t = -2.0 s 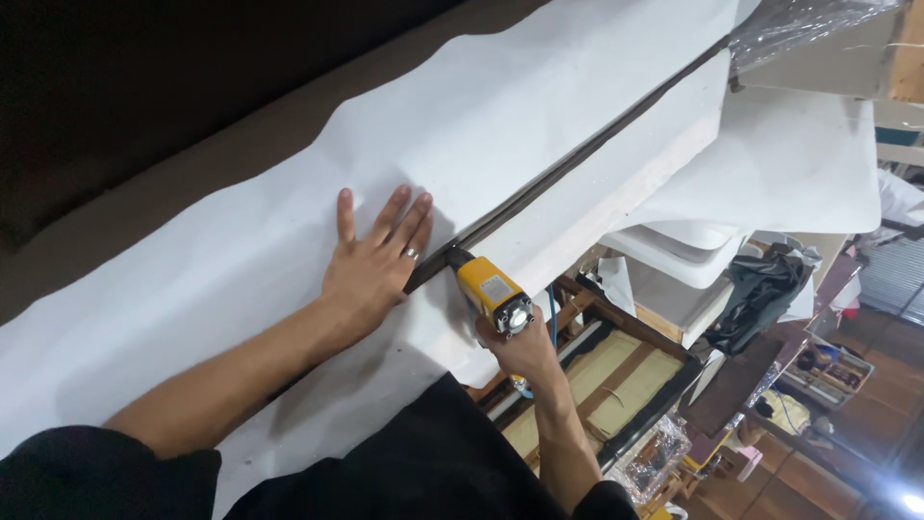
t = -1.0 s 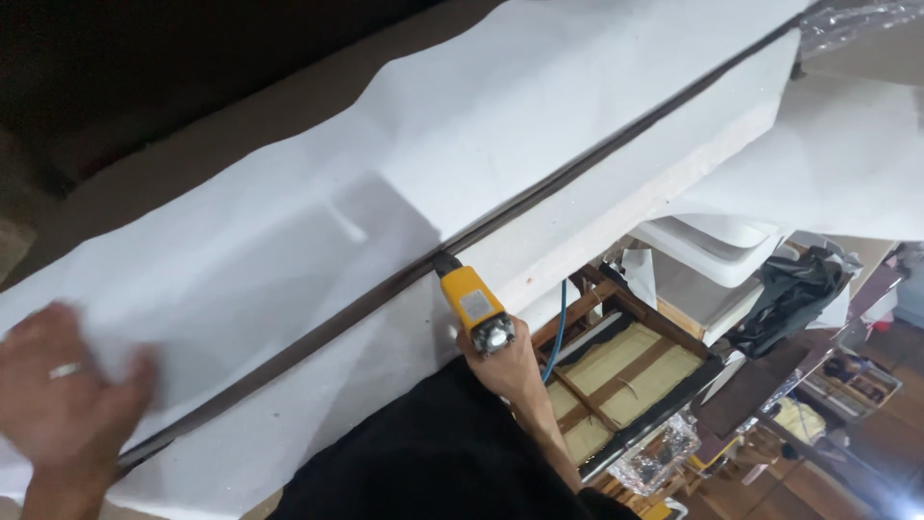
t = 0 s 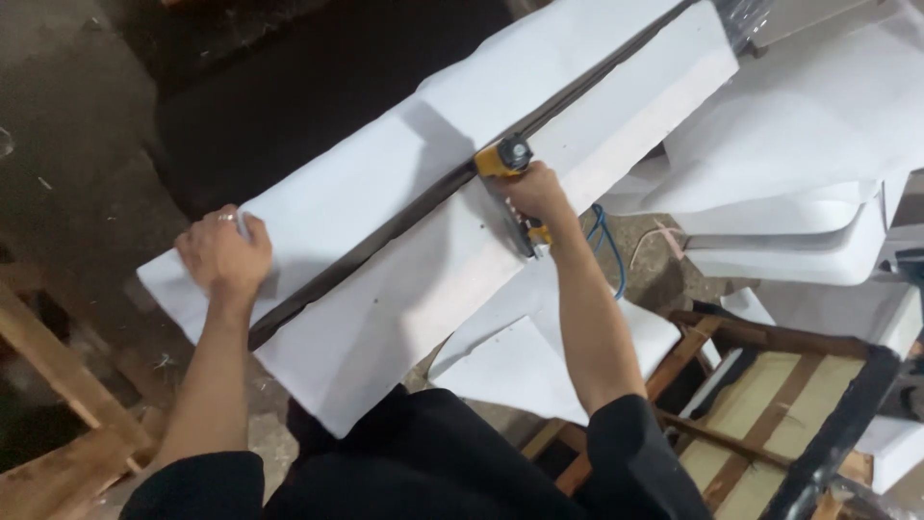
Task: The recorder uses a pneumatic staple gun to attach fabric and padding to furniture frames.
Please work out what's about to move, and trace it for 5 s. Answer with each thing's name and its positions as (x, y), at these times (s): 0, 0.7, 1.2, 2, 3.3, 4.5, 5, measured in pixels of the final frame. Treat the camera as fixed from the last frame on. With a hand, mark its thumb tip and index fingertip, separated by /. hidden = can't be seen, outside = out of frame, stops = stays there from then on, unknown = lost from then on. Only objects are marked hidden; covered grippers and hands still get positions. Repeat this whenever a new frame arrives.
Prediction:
yellow pneumatic staple gun: (510, 176) (508, 193) (485, 233) (463, 255) (412, 301) (339, 350) (298, 368)
brown fabric with white padded backing: (411, 152) (398, 156) (393, 174) (395, 178) (394, 183) (409, 168) (402, 180)
left hand: (242, 219)/(229, 222) (231, 228)/(222, 241) (224, 231)/(217, 238) (232, 236)/(221, 244) stops
right hand: (493, 184)/(509, 189) (495, 206)/(508, 200) (473, 233)/(486, 222) (454, 267)/(464, 255) (400, 325)/(412, 314) (325, 380)/(337, 368) (283, 396)/(298, 377)

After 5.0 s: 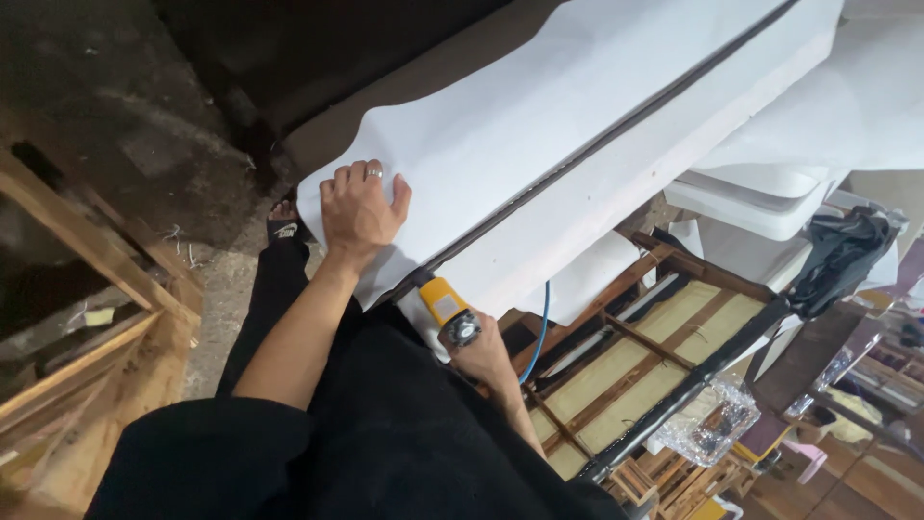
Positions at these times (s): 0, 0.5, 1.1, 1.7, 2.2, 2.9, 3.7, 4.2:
yellow pneumatic staple gun: (448, 309) (433, 325) (482, 371) (475, 374) (516, 353) (654, 312) (774, 159) (747, 31)
brown fabric with white padded backing: (534, 123) (539, 109) (550, 83) (571, 209) (580, 247) (577, 171) (595, 161) (586, 167)
left hand: (400, 181)/(376, 172) (390, 168)/(366, 167) (302, 121)/(281, 138) (426, 334)/(447, 317) (488, 358)/(478, 336) (610, 207)/(622, 188) (636, 201)/(627, 199) (636, 215)/(628, 221)
right hand: (441, 334)/(445, 315) (422, 350)/(432, 334) (461, 380)/(473, 364) (469, 365)/(479, 357) (500, 352)/(504, 344) (642, 306)/(639, 307) (743, 172)/(744, 163) (705, 72)/(745, 35)

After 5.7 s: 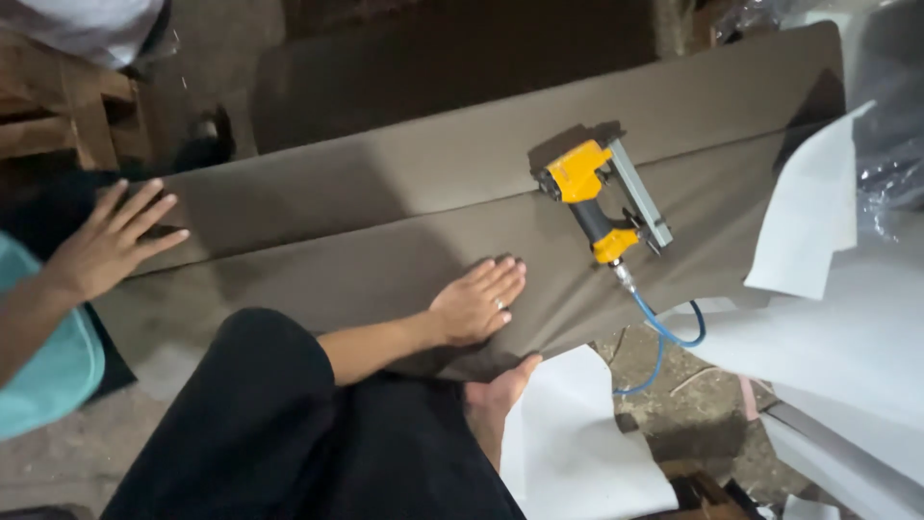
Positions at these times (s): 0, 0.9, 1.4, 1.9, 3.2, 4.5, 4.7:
yellow pneumatic staple gun: (602, 198) (602, 198) (602, 198) (602, 198) (498, 377) (483, 371) (483, 372)
brown fabric with white padded backing: (462, 274) (489, 281) (473, 258) (466, 243) (514, 242) stops
left hand: (507, 318)/(519, 278) (485, 262)/(490, 227) (492, 322)/(518, 299) (485, 313)/(529, 290) (473, 310)/(509, 284) (466, 304)/(505, 272) (467, 304)/(506, 272)
right hand: (540, 351)/(514, 325) (407, 299)/(428, 296) (393, 272)/(404, 263) (517, 287)/(516, 280) (493, 365)/(483, 362) (471, 360)/(461, 357) (469, 361)/(462, 356)

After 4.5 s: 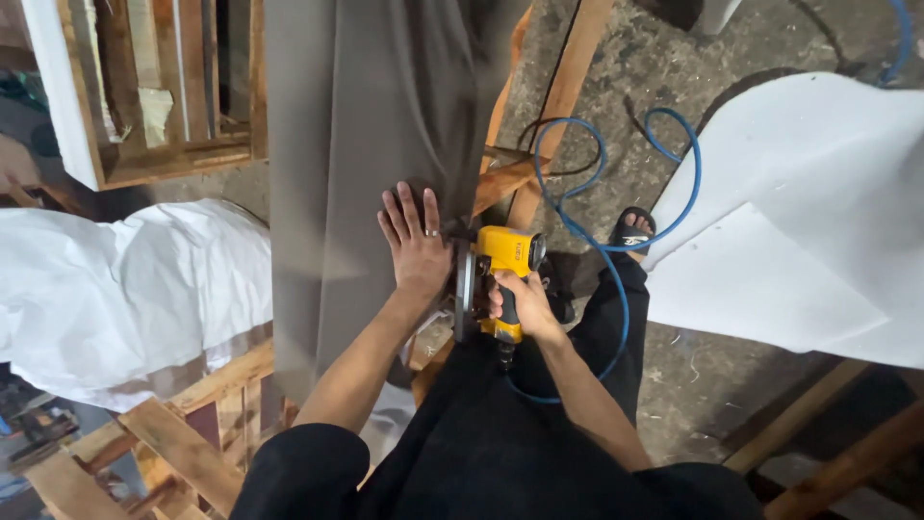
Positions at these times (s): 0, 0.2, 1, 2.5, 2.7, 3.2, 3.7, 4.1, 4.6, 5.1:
yellow pneumatic staple gun: (498, 277) (500, 277) (563, 261) (272, 326) (264, 319) (349, 456) (393, 474) (392, 463) (399, 464) (370, 455)
brown fabric with white padded backing: (397, 166) (401, 167) (330, 244) (373, 369) (402, 328) (366, 406) (352, 504) (356, 508) (352, 468) outside
left hand: (453, 239)/(425, 190) (451, 239)/(425, 190) (468, 276)/(432, 233) (447, 428)/(447, 415) (477, 395)/(483, 384) (437, 409)/(447, 391) (412, 438)/(422, 418) (411, 436)/(422, 417) (414, 401)/(423, 384) (357, 456)/(371, 438)
right hand: (499, 274)/(496, 279) (500, 276)/(496, 278) (565, 279)/(561, 275) (281, 321)/(282, 314) (279, 318)/(277, 310) (351, 451)/(344, 435) (407, 466)/(388, 466) (406, 460)/(383, 456) (409, 462)/(385, 456) (380, 458)/(365, 436)

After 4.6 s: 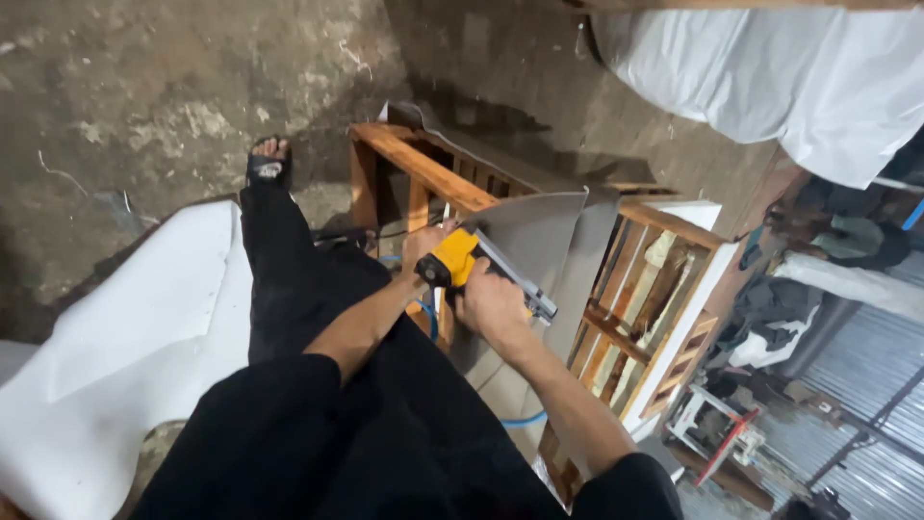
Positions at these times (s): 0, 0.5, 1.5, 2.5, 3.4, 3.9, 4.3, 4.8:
yellow pneumatic staple gun: (469, 269) (499, 329) (641, 239) (626, 183) (596, 182) (572, 175) (580, 221) (474, 385)
brown fabric with white padded backing: (527, 260) (508, 291) (436, 289) (512, 309) (524, 300) (522, 299) (464, 321) (464, 321)
left hand: (455, 224)/(446, 233) (525, 197)/(506, 189) (530, 187)/(511, 193) (546, 214)/(522, 225) (519, 205)/(504, 219) (484, 210)/(476, 200) (470, 168)/(460, 168) (535, 219)/(556, 187)
right hand: (457, 298)/(486, 267) (490, 346)/(507, 323) (639, 228)/(634, 242) (615, 173)/(618, 187) (588, 175)/(588, 186) (568, 173)/(568, 183) (581, 214)/(571, 215) (470, 394)/(451, 401)

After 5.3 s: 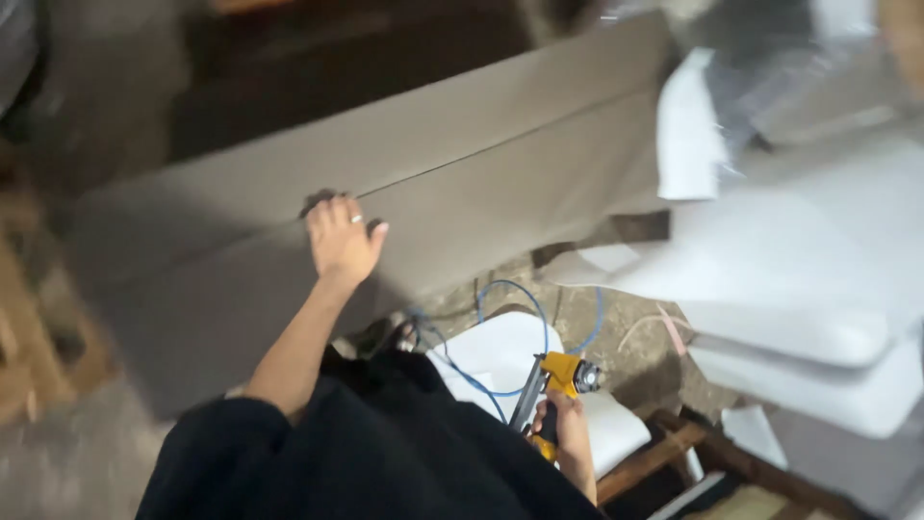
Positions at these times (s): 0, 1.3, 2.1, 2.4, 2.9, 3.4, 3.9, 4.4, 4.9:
yellow pneumatic staple gun: (556, 396) (678, 216) (670, 191) (664, 194) (647, 191) (689, 216) (670, 210) (707, 211) (736, 175)
brown fabric with white padded backing: (419, 238) (588, 178) (585, 161) (569, 172) (565, 158) (575, 158) (583, 156) (587, 162) (508, 175)
left hand: (385, 227)/(350, 196) (712, 179)/(734, 153) (707, 169)/(689, 167) (683, 177)/(669, 173) (668, 173)/(661, 166) (677, 171)/(670, 162) (686, 169)/(675, 161) (698, 166)/(679, 158) (648, 192)/(641, 193)
right hand: (551, 389)/(545, 401) (675, 210)/(678, 210) (665, 182)/(659, 192) (663, 181)/(656, 192) (647, 179)/(637, 190) (696, 215)/(688, 213) (680, 210)/(670, 207) (711, 203)/(705, 211) (741, 160)/(733, 173)

